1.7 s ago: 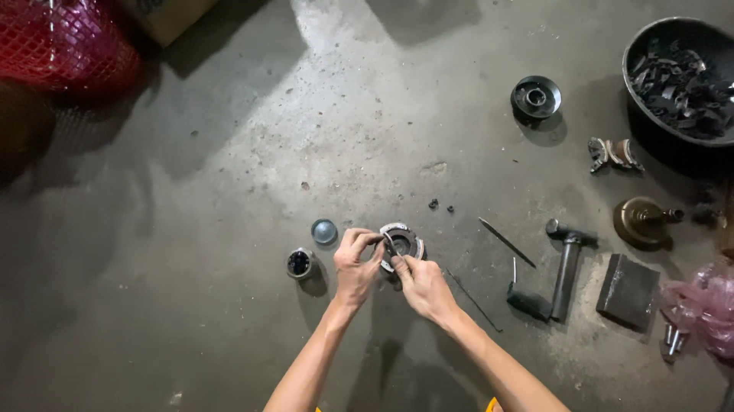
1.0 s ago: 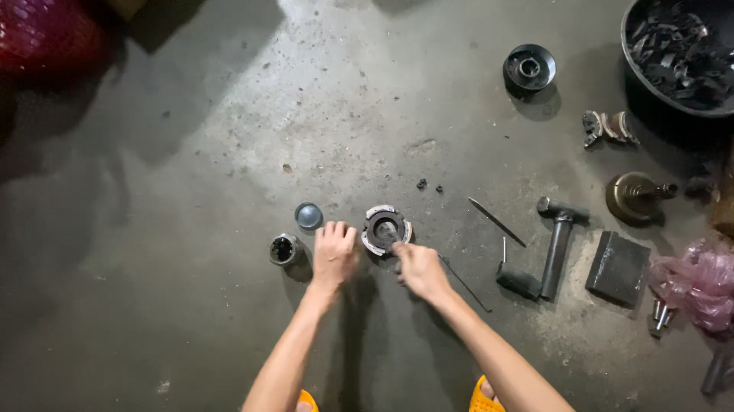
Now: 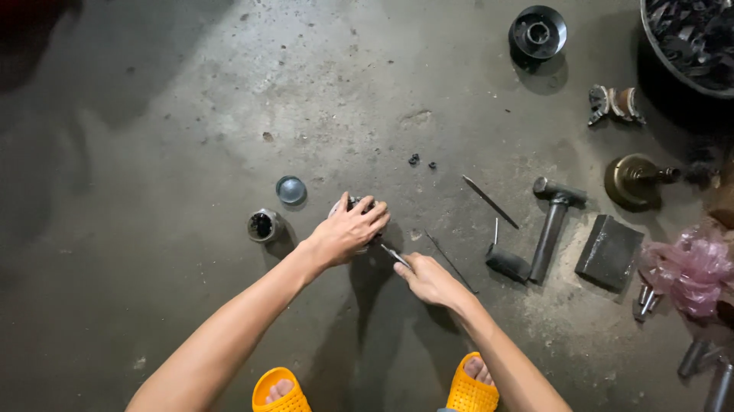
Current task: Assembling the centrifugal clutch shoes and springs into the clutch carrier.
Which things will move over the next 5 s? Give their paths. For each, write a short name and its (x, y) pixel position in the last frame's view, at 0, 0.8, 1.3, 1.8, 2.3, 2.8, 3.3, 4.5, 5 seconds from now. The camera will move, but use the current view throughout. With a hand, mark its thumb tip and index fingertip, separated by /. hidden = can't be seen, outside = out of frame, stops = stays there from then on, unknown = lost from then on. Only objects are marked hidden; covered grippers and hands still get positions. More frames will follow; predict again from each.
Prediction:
round clutch carrier with shoes: (357, 217) (383, 202) (383, 202) (383, 202) (384, 204) stops
dark-handled metal pliers: (393, 254) (403, 232) (403, 235) (403, 238) (399, 238) (400, 240) (402, 240) (403, 225) (401, 223)
left hand: (340, 250)/(383, 214) (323, 221)/(321, 210) (329, 225)/(322, 223) (374, 221)/(375, 221) (384, 222)/(383, 222) (385, 221)/(381, 220) (386, 237)/(384, 222) (375, 231)/(382, 227) (376, 233)/(382, 228)
right hand: (399, 266)/(401, 272) (394, 241)/(400, 255) (395, 243)/(401, 263) (394, 245)/(402, 266) (395, 252)/(398, 266) (395, 252)/(399, 265) (396, 253)/(403, 270) (401, 231)/(421, 228) (405, 229)/(418, 226)

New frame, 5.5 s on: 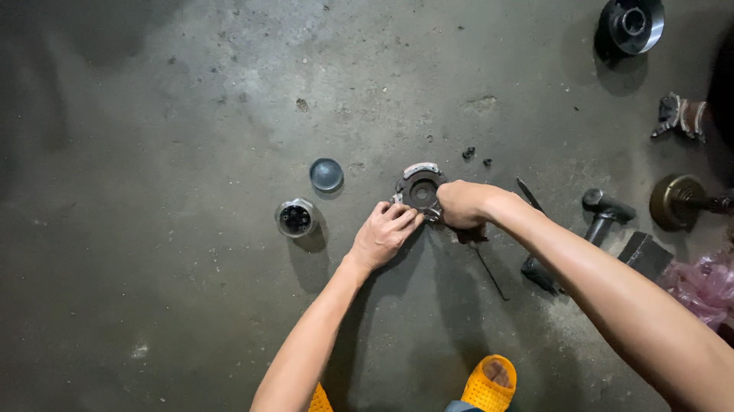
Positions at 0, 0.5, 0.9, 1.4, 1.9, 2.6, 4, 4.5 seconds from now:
round clutch carrier with shoes: (422, 191) (420, 189) (421, 189) (419, 184) (420, 167) stops
dark-handled metal pliers: (439, 215) (435, 215) (435, 218) (436, 205) (436, 192) (469, 194) (429, 194) (429, 193)
left hand: (414, 221)/(421, 216) (413, 220)/(421, 215) (413, 221)/(423, 215) (410, 215)/(421, 210) (409, 144)/(411, 134) (425, 117)/(430, 103) (421, 182)/(422, 182) (420, 184)/(420, 184)
right hand: (452, 223)/(458, 226) (447, 217)/(451, 218) (446, 220)/(449, 220) (438, 213)/(444, 216) (440, 208)/(445, 213) (458, 195)/(447, 194) (436, 203)/(426, 225) (434, 203)/(431, 232)

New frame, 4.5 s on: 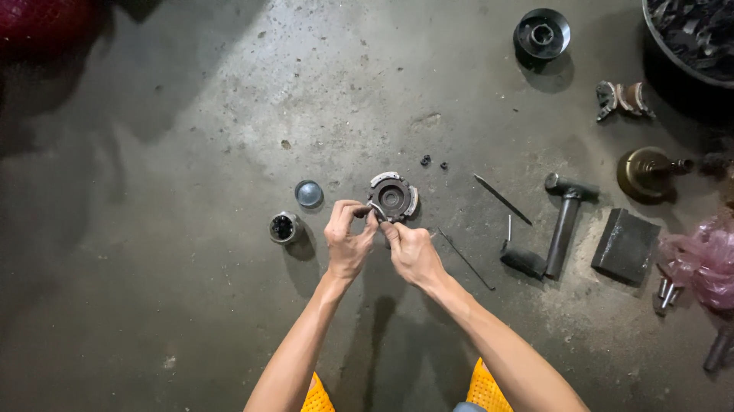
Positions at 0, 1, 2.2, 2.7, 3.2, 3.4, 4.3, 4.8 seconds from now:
dark-handled metal pliers: (382, 216) (440, 231) (417, 229) (416, 228) (416, 230) stops
left hand: (371, 210)/(370, 210) (406, 218)/(377, 173) (388, 211)/(382, 175) (343, 223)/(340, 223) (347, 225)/(341, 224) (351, 230)/(343, 227) (395, 216)/(392, 215) (397, 218)/(394, 215)
right hand: (386, 224)/(393, 249) (435, 236)/(425, 252) (410, 237)/(416, 251) stops

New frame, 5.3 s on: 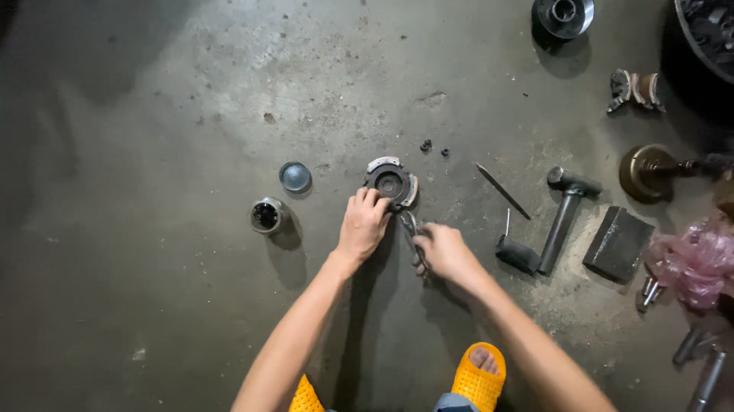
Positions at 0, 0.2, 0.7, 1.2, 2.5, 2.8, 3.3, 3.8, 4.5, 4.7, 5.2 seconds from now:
round clutch carrier with shoes: (390, 183) (394, 183) (389, 182) (388, 184) (407, 185) (408, 181) (392, 175) (398, 108) (423, 121) stops
dark-handled metal pliers: (414, 236) (426, 227) (420, 220) (421, 220) (431, 196) (418, 191) (416, 209) (414, 226) hidden hidden hidden
small jar of black parts: (268, 215) (268, 215) (268, 215) (268, 215) (268, 215) (268, 215) (268, 215) (268, 215) (289, 212) (331, 216) (361, 232)
round blue-grey jar lid: (295, 176) (295, 176) (295, 176) (295, 176) (295, 176) (295, 176) (295, 176) (295, 176) (339, 183) (361, 210) (369, 224)
left hand: (391, 217)/(389, 202) (385, 215)/(390, 203) (380, 210)/(389, 206) (380, 212)/(389, 207) (376, 224)/(393, 201) (371, 227)/(390, 199) (350, 233)/(364, 214) (272, 248)/(273, 230) (306, 220)/(275, 193) (334, 228)/(314, 186) (359, 241)/(349, 191)
right hand: (417, 239)/(415, 244) (419, 222)/(426, 235) (414, 208)/(423, 225) (406, 220)/(419, 227) (432, 204)/(431, 203) (421, 210)/(427, 216) (383, 208)/(403, 162) (378, 128)/(412, 90) (345, 200)/(334, 164) (368, 215)/(352, 174) (359, 218)/(379, 205)

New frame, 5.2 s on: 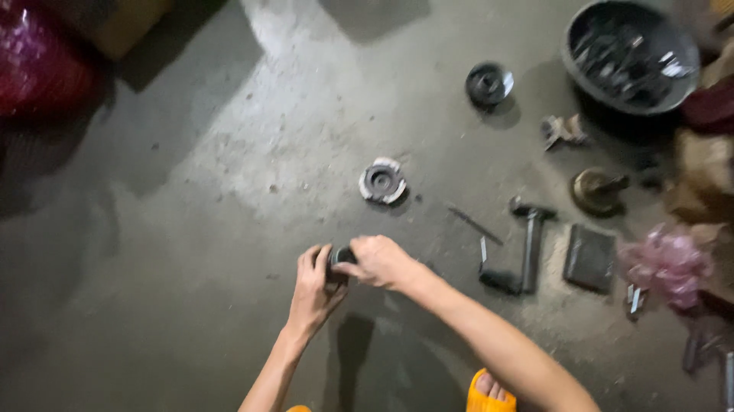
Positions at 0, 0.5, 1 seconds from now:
small jar of black parts: (337, 267) (335, 266) (352, 256)
left hand: (345, 290)/(330, 245) (350, 285)/(333, 243) (373, 271)/(346, 233)
right hand: (340, 266)/(357, 254) (339, 264)/(357, 247) (358, 271)/(372, 233)

